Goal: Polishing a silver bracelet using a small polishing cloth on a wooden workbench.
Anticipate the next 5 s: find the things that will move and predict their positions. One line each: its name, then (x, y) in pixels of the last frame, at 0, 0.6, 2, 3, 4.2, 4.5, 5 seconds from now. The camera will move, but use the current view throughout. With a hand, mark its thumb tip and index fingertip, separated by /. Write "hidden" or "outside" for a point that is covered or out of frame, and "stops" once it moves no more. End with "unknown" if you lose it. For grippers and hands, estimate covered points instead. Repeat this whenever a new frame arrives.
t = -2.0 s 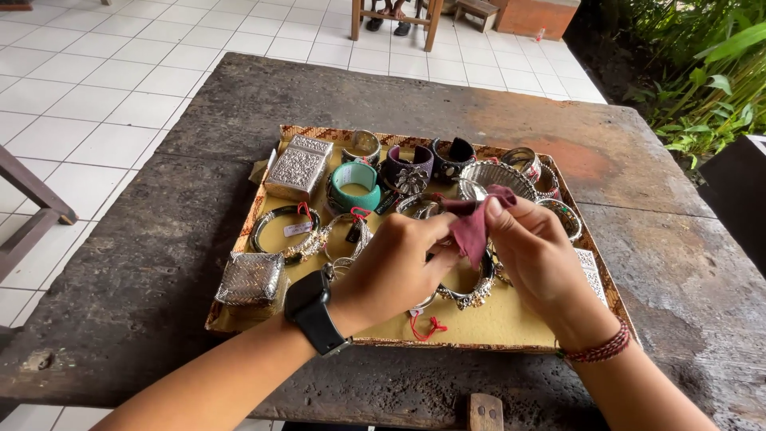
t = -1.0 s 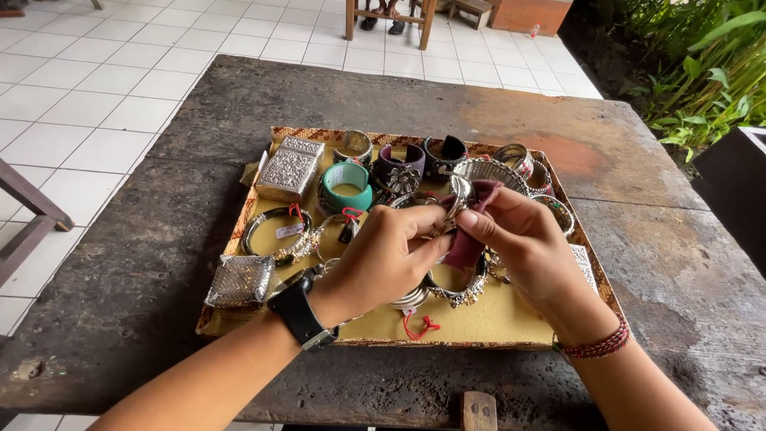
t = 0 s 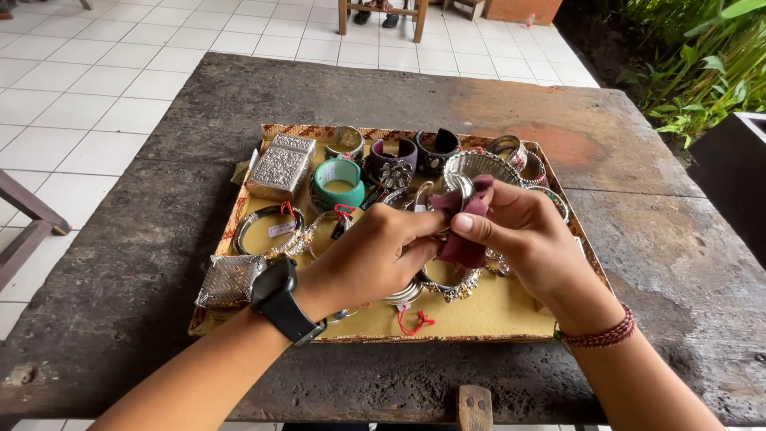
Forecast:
silver cuff bracelet: (455, 192) (439, 225) (452, 202) (442, 189) (448, 193) (431, 210) (437, 204)
maroon polishing cloth: (468, 225) (468, 232) (494, 197) (464, 208) (458, 219) (460, 222) (460, 236)
left hand: (436, 246)/(447, 245) (427, 243)/(440, 248) (456, 242)/(406, 246) (449, 231)/(440, 235) (436, 236)/(453, 240) (424, 235)/(439, 237) (427, 241)/(444, 241)
right hand: (445, 231)/(457, 239) (468, 185)/(457, 223) (498, 232)/(502, 185) (457, 214)/(443, 207) (455, 209)/(437, 221) (474, 199)/(458, 210) (479, 200)/(466, 221)

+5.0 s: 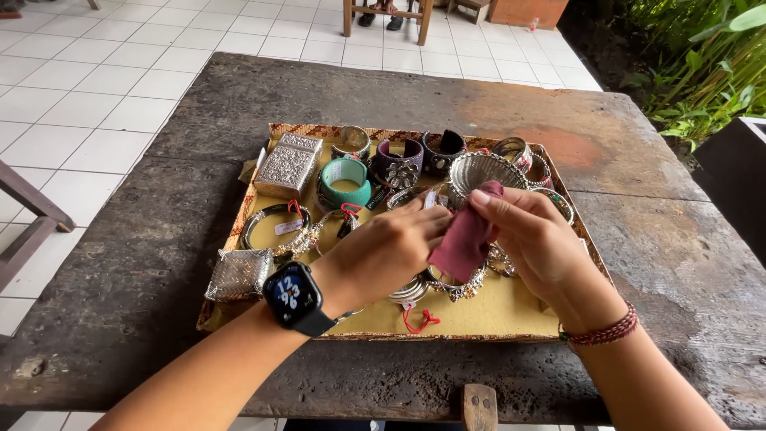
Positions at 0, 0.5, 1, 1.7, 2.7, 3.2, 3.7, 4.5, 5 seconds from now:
silver cuff bracelet: (443, 204) (446, 194) (452, 200) (444, 196) (450, 217) (433, 197) (431, 198) (422, 189) (426, 191)
maroon polishing cloth: (466, 236) (472, 209) (482, 215) (475, 210) (481, 227) (483, 187) (488, 197) (449, 207) (451, 210)
left hand: (432, 240)/(449, 241) (450, 233)/(441, 235) (473, 234)/(471, 243) (456, 224)/(451, 234) (465, 215)/(463, 240) (435, 180)/(447, 195) (441, 203)/(440, 191) (440, 191)/(438, 182) (444, 193)/(439, 194)
right hand: (485, 200)/(471, 220) (442, 218)/(447, 211) (463, 208)/(461, 220) (462, 205)/(457, 216) (478, 179)/(472, 212) (500, 195)/(483, 170) (496, 189)/(484, 180) (431, 230)/(434, 216) (434, 217)/(429, 218)

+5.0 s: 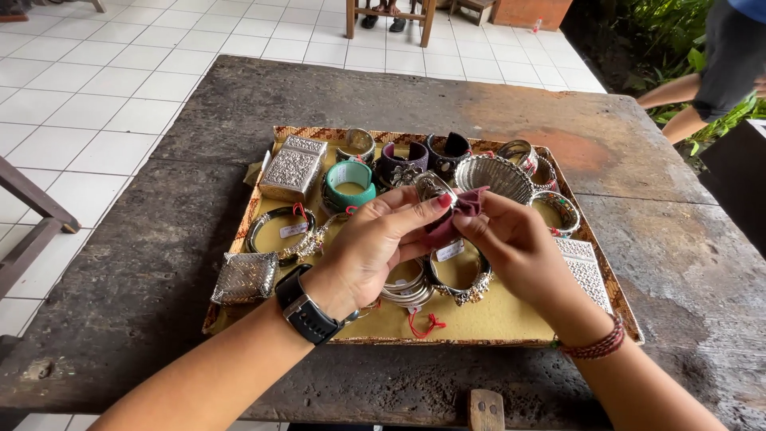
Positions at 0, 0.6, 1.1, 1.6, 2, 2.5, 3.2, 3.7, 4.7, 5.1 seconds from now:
silver cuff bracelet: (433, 196) (435, 199) (441, 201) (443, 201) (447, 191) (444, 184) (447, 191) (453, 193) (450, 193) (437, 192)
maroon polishing cloth: (458, 215) (459, 225) (463, 229) (469, 230) (462, 217) (455, 217) (462, 228) (467, 227) (467, 228) (453, 224)
left hand: (452, 198)/(446, 199) (449, 199)/(443, 206) (456, 201)/(447, 210) (458, 201)/(450, 210) (464, 209)/(462, 206) (446, 199)/(447, 181) (452, 203)/(461, 185) (457, 208)/(470, 188) (453, 218)/(450, 187) (434, 189)/(433, 176)
right hand: (442, 223)/(436, 223) (437, 224)/(433, 241) (434, 234)/(433, 236) (443, 226)/(444, 243) (461, 204)/(456, 230) (450, 219)/(439, 212) (455, 226)/(451, 221) (467, 215)/(457, 215) (469, 212)/(469, 217) (435, 231)/(441, 225)

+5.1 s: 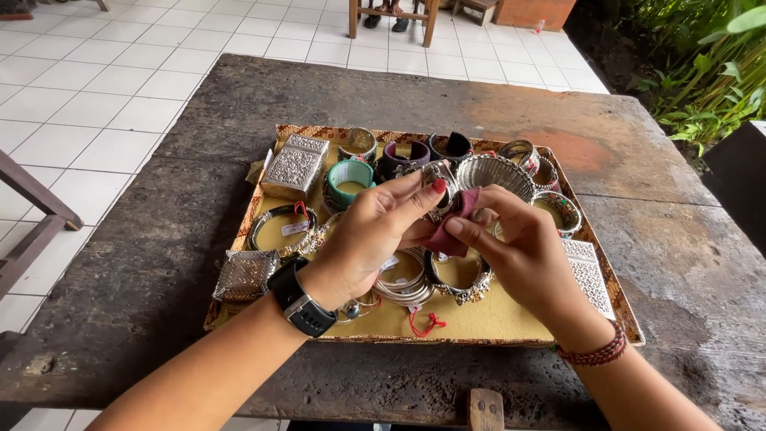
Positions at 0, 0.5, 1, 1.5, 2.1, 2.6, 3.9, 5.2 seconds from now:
silver cuff bracelet: (439, 190) (438, 191) (447, 205) (455, 214) (484, 202) (460, 213) (452, 201) (435, 214)
maroon polishing cloth: (455, 223) (457, 215) (488, 222) (483, 224) (505, 223) (489, 227) (496, 203) (450, 208)
left hand: (437, 188)/(435, 174) (445, 187)/(449, 176) (445, 221)/(456, 168) (451, 238)/(468, 188) (457, 228)/(465, 174) (454, 234)/(461, 197) (445, 233)/(434, 215) (466, 231)/(461, 218)
right hand: (437, 229)/(443, 224) (437, 233)/(444, 233) (478, 211)/(475, 234) (468, 226)/(468, 225) (519, 204)/(503, 201) (484, 199)/(477, 219) (527, 183)/(497, 190) (463, 215)/(462, 204)

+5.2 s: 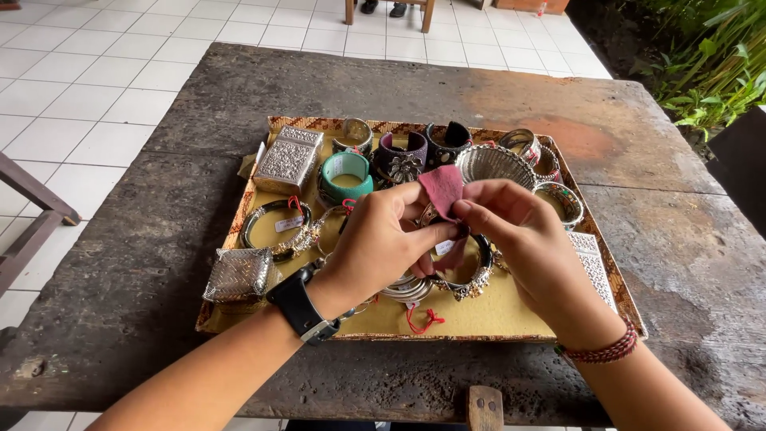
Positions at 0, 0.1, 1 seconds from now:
maroon polishing cloth: (445, 204) (448, 204) (461, 214)
left hand: (462, 228)/(457, 215) (460, 229)/(459, 213) (446, 231)/(443, 229)
right hand: (458, 210)/(458, 199) (458, 211)/(452, 216) (453, 217)/(454, 209)

